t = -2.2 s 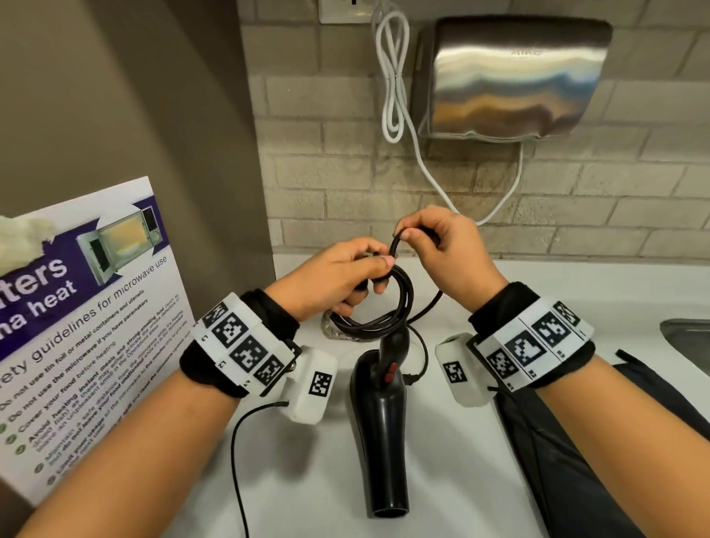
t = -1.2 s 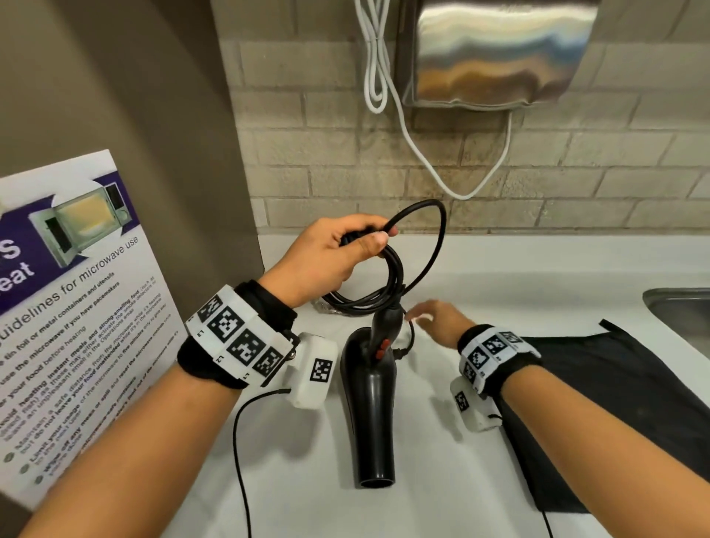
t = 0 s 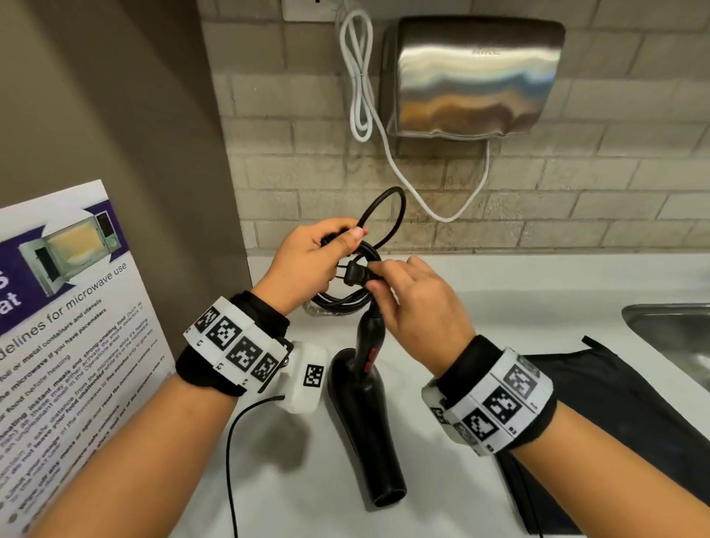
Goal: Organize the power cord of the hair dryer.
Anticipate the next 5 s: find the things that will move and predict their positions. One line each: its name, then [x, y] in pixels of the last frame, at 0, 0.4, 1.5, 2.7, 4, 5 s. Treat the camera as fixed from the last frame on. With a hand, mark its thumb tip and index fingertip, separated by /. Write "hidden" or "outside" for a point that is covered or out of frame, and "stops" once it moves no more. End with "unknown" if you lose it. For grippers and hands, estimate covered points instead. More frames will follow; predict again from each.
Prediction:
coiled black power cord: [347, 273] [368, 275] [357, 280] [335, 271] [345, 285] [338, 285]
left hand: [354, 228]/[366, 229] [382, 248]/[399, 225] [354, 248]/[374, 241] [311, 223]/[336, 208] [332, 235]/[359, 232] [340, 237]/[359, 236]
right hand: [372, 277]/[374, 271] [377, 259]/[390, 238] [430, 198]/[404, 234] [443, 330]/[450, 339] [401, 265]/[391, 268] [358, 249]/[366, 232]

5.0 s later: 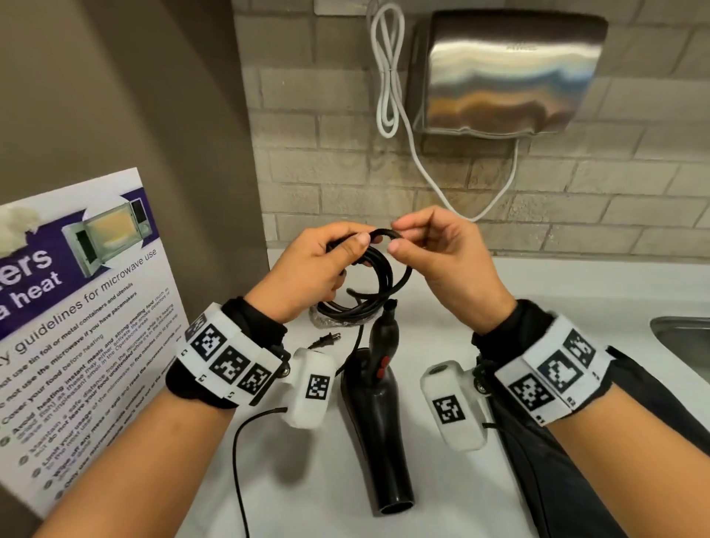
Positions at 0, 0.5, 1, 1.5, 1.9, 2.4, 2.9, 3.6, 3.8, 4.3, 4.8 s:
black hair dryer: [373, 399] [373, 402] [368, 402] [362, 403] [364, 402] [365, 396] [366, 404] [372, 400] [373, 398] [386, 403] [390, 403]
coiled black power cord: [361, 281] [360, 290] [354, 301] [339, 286] [349, 303] [339, 287] [354, 290] [355, 293] [355, 289] [369, 294] [374, 292]
left hand: [364, 232]/[384, 232] [376, 239]/[392, 248] [365, 269]/[377, 266] [337, 245]/[350, 247] [362, 277]/[379, 268] [339, 256]/[351, 250] [353, 254]/[368, 245] [346, 251]/[361, 246] [349, 247]/[363, 245] [372, 256]/[387, 253] [380, 258]/[403, 250]
right hand: [382, 245]/[392, 228] [354, 288]/[384, 276] [350, 296]/[380, 270] [373, 282]/[374, 294] [381, 235]/[388, 235] [413, 279]/[414, 295] [448, 382]/[449, 361] [467, 280]/[465, 264] [449, 265]/[468, 249] [401, 296]/[416, 283] [384, 285]/[380, 232]

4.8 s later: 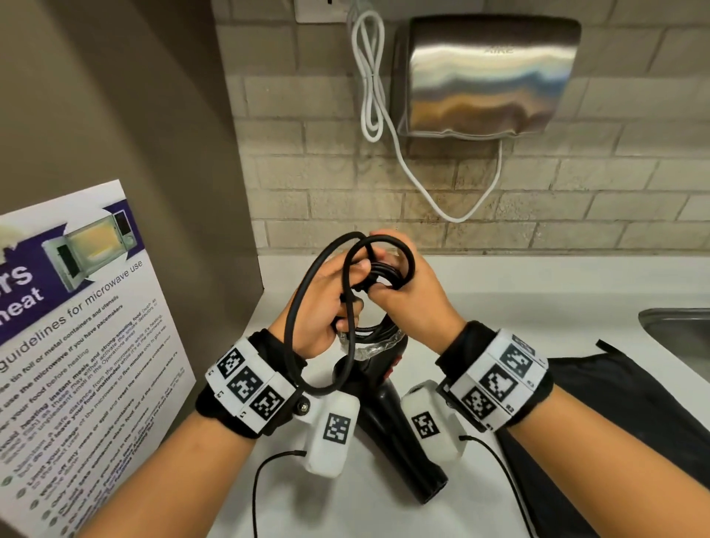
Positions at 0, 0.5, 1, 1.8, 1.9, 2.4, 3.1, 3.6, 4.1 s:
black hair dryer: [380, 406] [373, 409] [362, 409] [371, 406] [371, 408] [372, 409] [367, 409] [367, 409] [374, 415]
coiled black power cord: [362, 296] [351, 294] [334, 292] [361, 287] [362, 286] [361, 292] [345, 296] [352, 311] [360, 318]
left hand: [367, 262]/[388, 253] [344, 253]/[361, 238] [310, 243]/[335, 246] [348, 240]/[364, 226] [352, 239]/[367, 225] [354, 241]/[374, 229] [353, 267]/[357, 258] [362, 274]/[364, 276] [371, 284]/[386, 275]
right hand: [372, 288]/[366, 236] [378, 294]/[377, 288] [483, 313]/[486, 319] [381, 308]/[350, 286] [381, 310]/[349, 284] [372, 299]/[353, 304] [387, 289]/[376, 284] [419, 215]/[413, 228] [416, 223]/[411, 227]

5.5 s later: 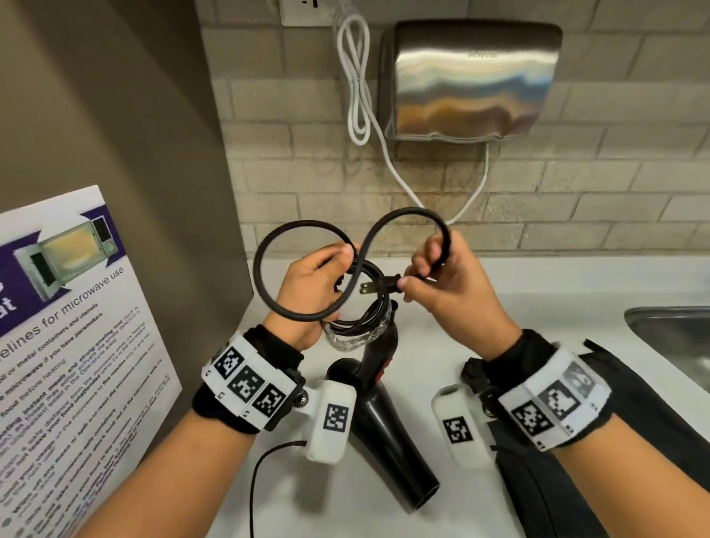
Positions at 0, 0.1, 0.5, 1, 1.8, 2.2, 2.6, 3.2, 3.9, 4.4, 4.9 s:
black hair dryer: [372, 410] [372, 410] [370, 412] [368, 413] [368, 408] [367, 409] [365, 415] [372, 407] [391, 416] [392, 416] [385, 424]
coiled black power cord: [356, 294] [356, 294] [357, 300] [355, 297] [357, 307] [358, 314] [354, 318] [344, 300] [349, 319] [360, 330] [330, 286]
left hand: [346, 249]/[360, 246] [355, 248]/[369, 248] [366, 260]/[382, 240] [346, 247]/[368, 235] [356, 276]/[374, 258] [355, 291]/[372, 278] [351, 309]/[367, 279] [340, 255]/[355, 252] [377, 291]/[381, 283] [384, 299]/[382, 284] [339, 243]/[343, 237]
right hand: [400, 283]/[428, 261] [378, 293]/[404, 273] [377, 293]/[370, 235] [397, 288]/[396, 288] [472, 281]/[460, 267] [473, 296]/[460, 284] [466, 311]/[455, 304] [394, 293]/[381, 296] [433, 243]/[431, 256] [447, 211]/[449, 222] [424, 345]/[425, 354]

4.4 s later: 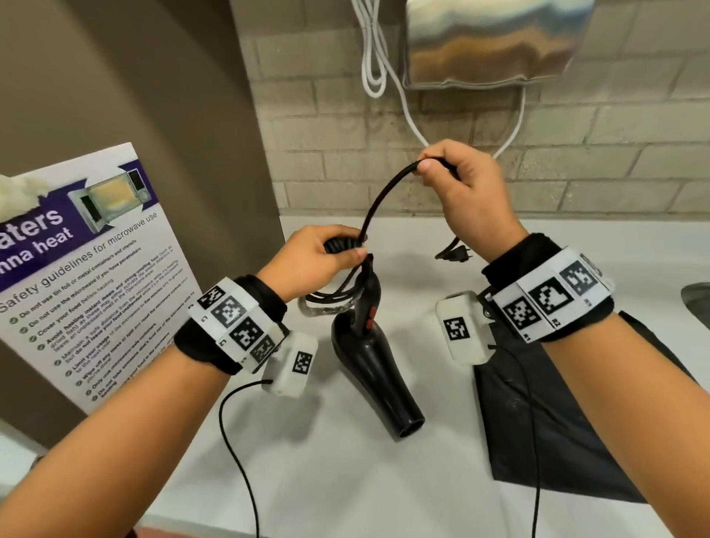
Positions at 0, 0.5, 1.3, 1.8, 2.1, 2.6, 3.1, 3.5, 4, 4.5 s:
black hair dryer: [365, 351] [356, 356] [356, 352] [360, 355] [361, 352] [358, 351] [358, 355] [355, 360] [358, 364] [357, 356]
coiled black power cord: [336, 272] [326, 236] [328, 254] [349, 253] [353, 251] [340, 257] [342, 252] [338, 277] [349, 289] [329, 256]
left hand: [365, 247]/[368, 233] [321, 193]/[330, 188] [321, 213]/[327, 205] [344, 214]/[359, 205] [346, 210]/[359, 193] [317, 196]/[328, 207] [349, 232]/[346, 211] [363, 258]/[364, 244] [378, 276]/[387, 248] [329, 214]/[335, 207]
right hand: [419, 160]/[416, 170] [423, 299]/[422, 307] [391, 211]/[384, 206] [357, 245]/[364, 233] [350, 244]/[347, 211] [462, 278]/[454, 286] [382, 304]/[366, 298] [417, 203]/[420, 207] [405, 170]/[411, 170] [438, 213]/[437, 233]

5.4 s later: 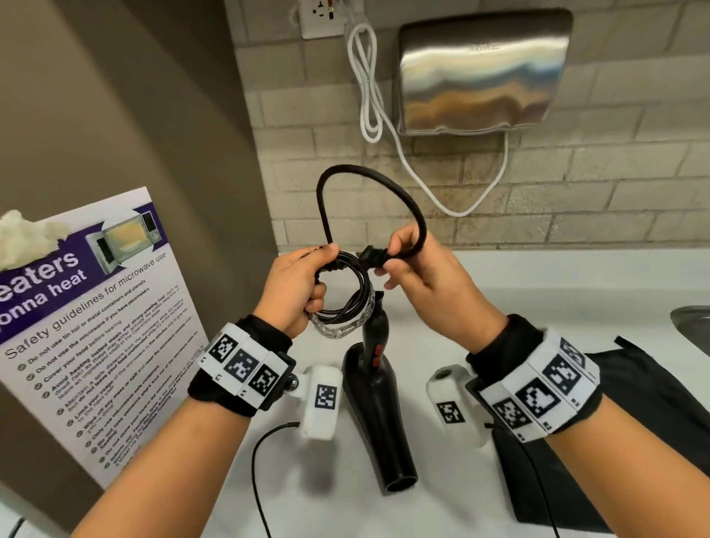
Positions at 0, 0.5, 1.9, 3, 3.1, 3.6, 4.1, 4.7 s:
coiled black power cord: [344, 288] [352, 289] [352, 296] [370, 321] [372, 320] [350, 293] [361, 289] [372, 296]
left hand: [334, 248]/[340, 254] [356, 258]/[365, 249] [343, 252]/[354, 252] [394, 302]/[396, 278] [392, 301]/[396, 285] [354, 257]/[356, 259] [360, 249]/[362, 244] [382, 277]/[388, 245]
right hand: [383, 259]/[387, 255] [363, 291]/[363, 275] [399, 284]/[380, 284] [402, 242]/[385, 237] [401, 240]/[385, 235] [438, 298]/[435, 297] [393, 281]/[398, 274] [372, 282]/[370, 224]

